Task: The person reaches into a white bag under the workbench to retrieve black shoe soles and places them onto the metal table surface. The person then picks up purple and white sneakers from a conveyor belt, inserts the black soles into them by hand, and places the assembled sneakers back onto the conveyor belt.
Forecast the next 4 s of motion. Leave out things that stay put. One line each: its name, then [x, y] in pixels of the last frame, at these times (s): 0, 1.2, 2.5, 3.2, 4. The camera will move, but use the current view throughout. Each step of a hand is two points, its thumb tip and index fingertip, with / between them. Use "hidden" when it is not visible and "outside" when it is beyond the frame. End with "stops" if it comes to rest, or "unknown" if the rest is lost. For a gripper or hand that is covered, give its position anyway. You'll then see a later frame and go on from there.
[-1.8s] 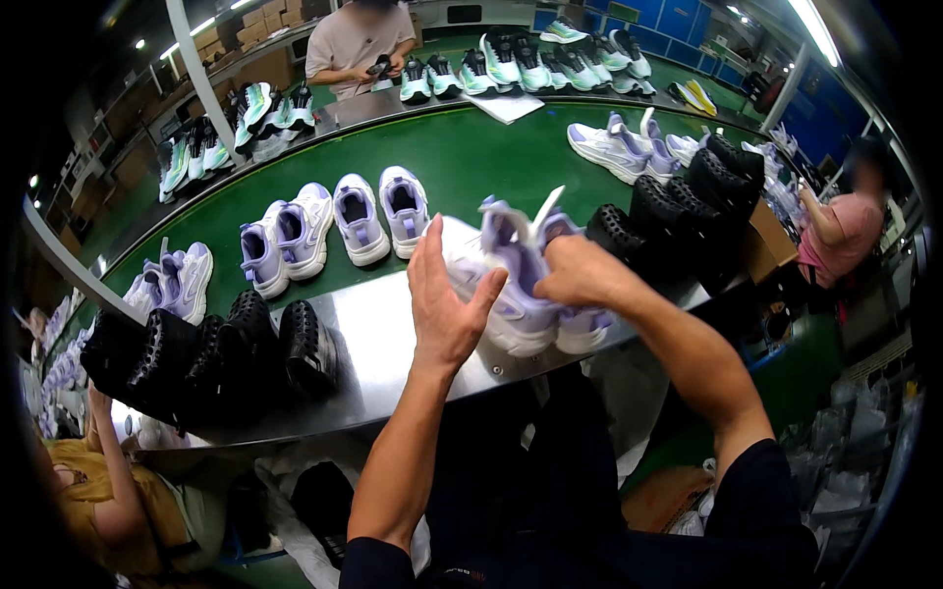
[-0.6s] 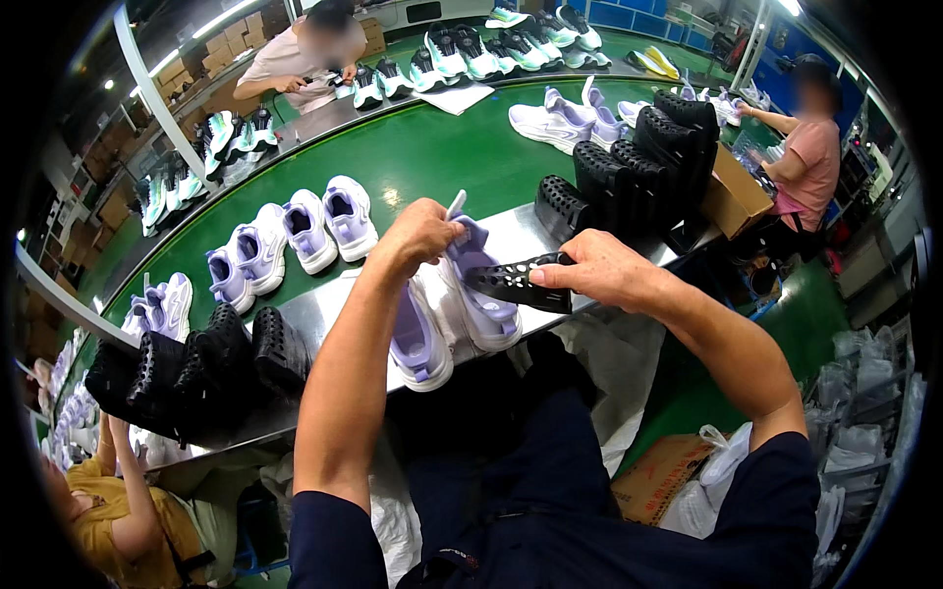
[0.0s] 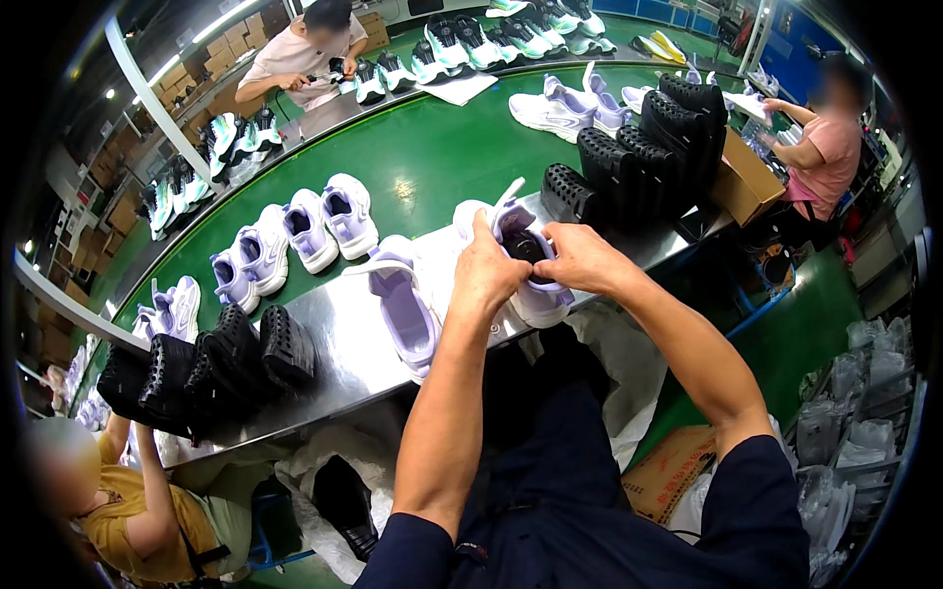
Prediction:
purple and white sneaker: [404, 306] [404, 306] [450, 298] [437, 300] [421, 312]
purple and white sneaker: [528, 272] [512, 250] [512, 250] [512, 250] [489, 261]
black perforated shoe insert: [525, 249] [401, 167] stops
black perforated shoe insert: hidden [168, 368] [480, 272] [453, 281] [357, 188]
left hand: [522, 262]/[472, 212] [190, 375]/[173, 384] [426, 250]/[419, 252] [418, 271]/[399, 249] [424, 314]/[389, 293]
right hand: [539, 257]/[553, 243] [500, 294]/[511, 287] [486, 288]/[528, 260] [453, 284]/[458, 244] [482, 256]/[507, 235]

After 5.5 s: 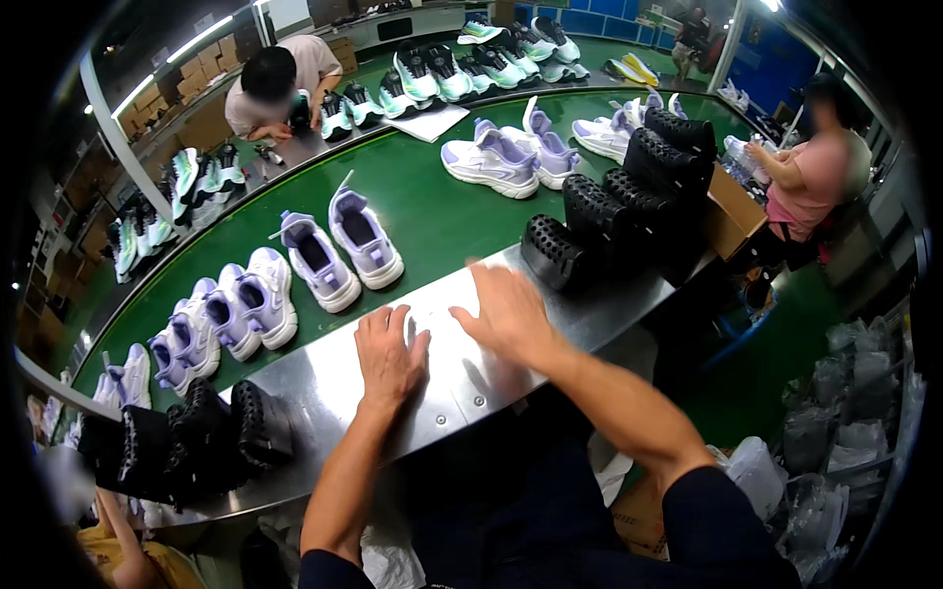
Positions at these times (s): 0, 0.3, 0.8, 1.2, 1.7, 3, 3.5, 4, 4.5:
purple and white sneaker: [489, 163] [486, 167] [456, 168] [386, 279] [399, 391] stops
purple and white sneaker: [547, 153] [538, 153] [504, 176] [497, 279] [457, 358] [530, 333] [516, 318] [491, 312] [526, 312]
black perforated shoe insert: hidden hidden hidden hidden hidden [522, 311] [508, 294] [493, 298] [490, 319]
black perforated shoe insert: hidden hidden hidden hidden hidden hidden hidden [149, 470] [167, 442]
left hand: [423, 336]/[406, 310] [434, 344]/[412, 320] [445, 341]/[423, 314] [377, 372]/[331, 331] [334, 355]/[308, 337] [506, 290]/[472, 264] [506, 329]/[461, 297] [405, 393]/[378, 373] [198, 463]/[175, 470]
right hand: [456, 309]/[478, 273] [516, 150]/[535, 145] [485, 160]/[494, 155] [467, 279]/[477, 274] [638, 232]/[638, 206] [524, 319]/[544, 310] [520, 300]/[529, 289] [502, 308]/[529, 300] [498, 368]/[496, 352]

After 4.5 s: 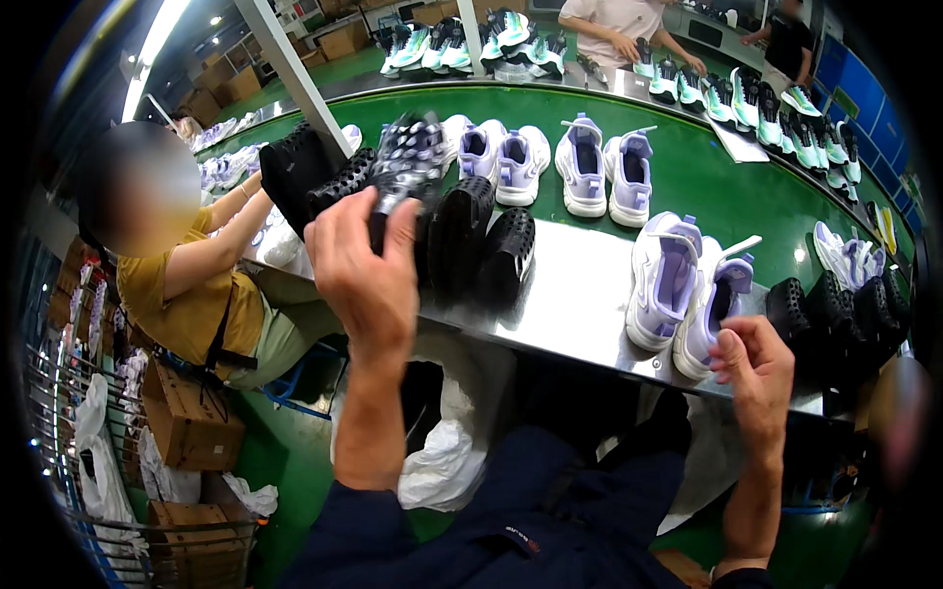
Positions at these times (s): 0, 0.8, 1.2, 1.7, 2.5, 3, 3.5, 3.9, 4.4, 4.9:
purple and white sneaker: [660, 280] [660, 280] [664, 295] [669, 309] [650, 291] [649, 286] [653, 292] [650, 302] [647, 306] [628, 371]
black perforated shoe insert: [404, 174] [678, 354] [697, 303] [678, 297] [652, 289] hidden hidden hidden hidden hidden
left hand: [418, 211]/[384, 201] [670, 288]/[667, 271] [658, 243]/[661, 231] [666, 259]/[667, 255] [615, 287]/[635, 256] [608, 275]/[621, 263] [645, 275]/[656, 272] [656, 302]/[662, 298] [631, 308]/[627, 285] [575, 407]/[582, 366]
right hand: [715, 335]/[713, 327] [671, 393]/[705, 373] [705, 313]/[727, 320] [680, 286]/[680, 281] [684, 279]/[684, 246] [670, 274]/[668, 252] [688, 270]/[687, 273] [692, 272]/[686, 274] [693, 279]/[688, 275] [660, 392]/[665, 382]

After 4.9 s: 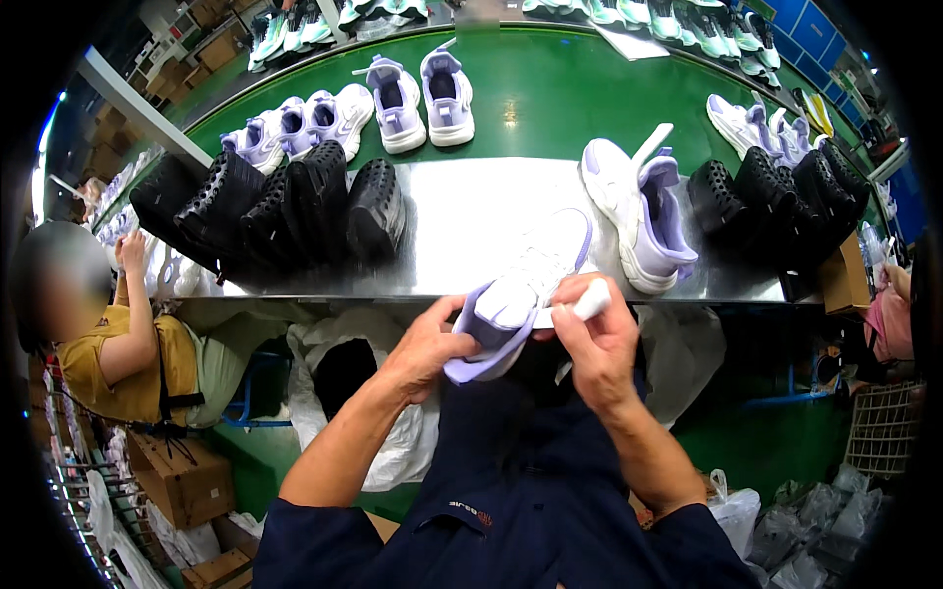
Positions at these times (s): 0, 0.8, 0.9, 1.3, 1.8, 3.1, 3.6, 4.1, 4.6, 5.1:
purple and white sneaker: [519, 297] [537, 344] [533, 343] [513, 345] [509, 248] [529, 199] stops
purple and white sneaker: [639, 216] [639, 216] [639, 216] [639, 216] [639, 216] [635, 219] [614, 229] [610, 220] [597, 221] [596, 213]
left hand: [477, 349]/[483, 302] [462, 349]/[520, 275] [464, 348]/[525, 277] [472, 350]/[525, 274] [489, 258]/[463, 231] [634, 215]/[608, 195] [591, 188]/[584, 181] [595, 200]/[603, 186] [600, 219]/[612, 210] [590, 213]/[565, 204]
right hand: [560, 314]/[563, 302] [564, 374]/[569, 362] [554, 373]/[561, 362] [532, 368]/[545, 354] [532, 254]/[551, 230] [658, 211]/[681, 197] [651, 215]/[650, 198] [624, 223]/[645, 223] [611, 231]/[627, 229] [597, 232]/[618, 231]

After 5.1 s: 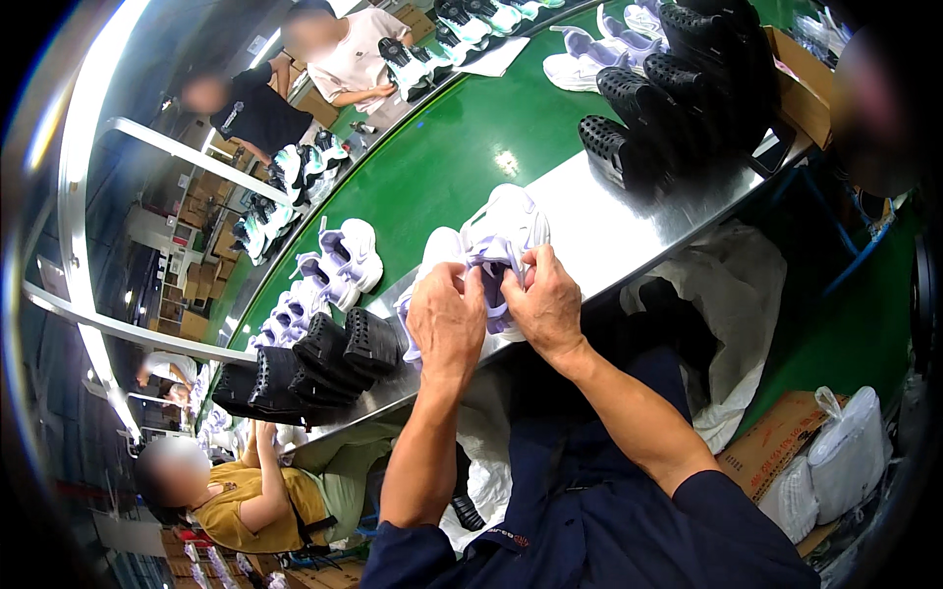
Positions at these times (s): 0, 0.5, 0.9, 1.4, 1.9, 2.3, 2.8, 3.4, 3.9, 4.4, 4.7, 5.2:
purple and white sneaker: [427, 280] [427, 280] [427, 280] [427, 280] [427, 280] [427, 280] [427, 280] [435, 287] [431, 290] [424, 242] [403, 215] [392, 226]
purple and white sneaker: [502, 258] [507, 283] [502, 283] [501, 277] [498, 264] [488, 274] [485, 269] [474, 260] [463, 259] [454, 211] [428, 185] [418, 197]
purple and white sneaker: [581, 66] [581, 66] [581, 66] [581, 66] [581, 66] [581, 66] [581, 66] [581, 66] [581, 66] [581, 66] [581, 66] [584, 85]
left hand: [483, 270]/[467, 273] [493, 278]/[485, 283] [483, 288]/[483, 293] [479, 278]/[480, 286] [491, 276]/[485, 278] [500, 285]/[467, 275] [535, 314]/[527, 296] [490, 324]/[469, 306] [491, 329]/[459, 297] [468, 342]/[458, 333] [471, 343]/[468, 338] [475, 349]/[472, 340]
right hand: [508, 275]/[528, 259] [491, 197]/[501, 226] [499, 235]/[513, 241] [501, 266]/[507, 279] [512, 268]/[524, 270] [492, 264]/[494, 243] [525, 246]/[529, 232] [527, 301]/[523, 270] [512, 323]/[480, 291] [471, 253]/[470, 230] [439, 197]/[438, 183] [604, 65]/[624, 57]

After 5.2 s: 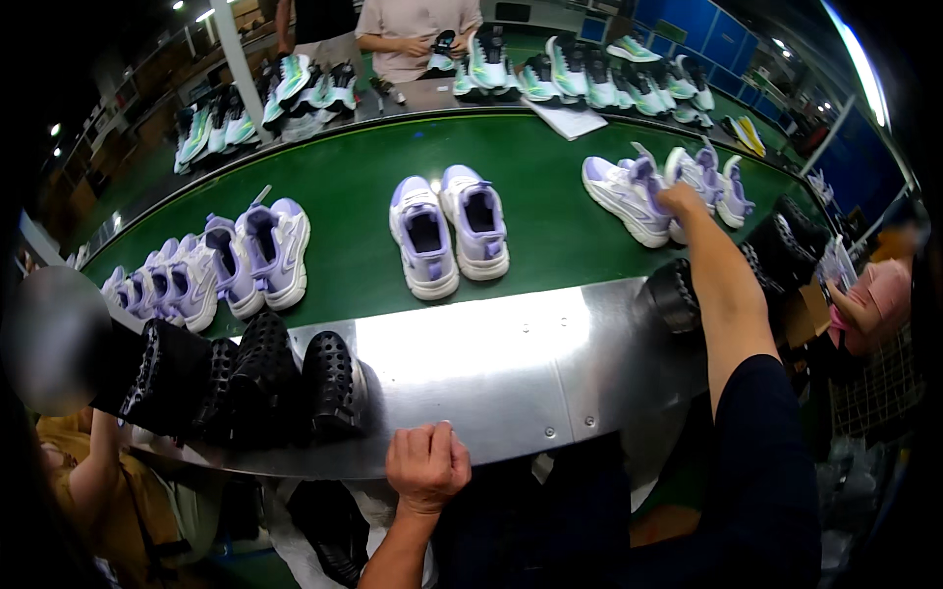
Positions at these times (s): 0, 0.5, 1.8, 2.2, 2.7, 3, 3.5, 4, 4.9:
purple and white sneaker: [626, 199] [512, 226] [537, 398] [537, 398] [537, 398] [537, 398] [560, 339] [552, 330] [552, 330]
purple and white sneaker: [682, 191] [570, 240] [598, 353] [607, 364] [641, 353] [624, 346] [614, 335] [634, 355] [634, 355]
black perforated shoe insert: hidden hidden [754, 260] [668, 377] [646, 340] [631, 315] [626, 329] hidden hidden
black perforated shoe insert: hidden hidden hidden hidden hidden hidden [153, 389] [152, 410] [629, 481]
left hand: [443, 438]/[444, 427] [438, 429]/[439, 422] [583, 297]/[566, 292] [610, 307]/[590, 308] [640, 351]/[605, 274] [630, 339]/[601, 288] [589, 386]/[561, 366] [228, 400]/[191, 404] [585, 386]/[572, 371]
right hand: [655, 194]/[670, 195] [550, 224]/[557, 219] [755, 273]/[775, 272] [691, 380]/[705, 383] [667, 347]/[677, 329] [640, 328]/[644, 318] [630, 333]/[645, 327] [657, 391]/[655, 383] [620, 496]/[648, 445]

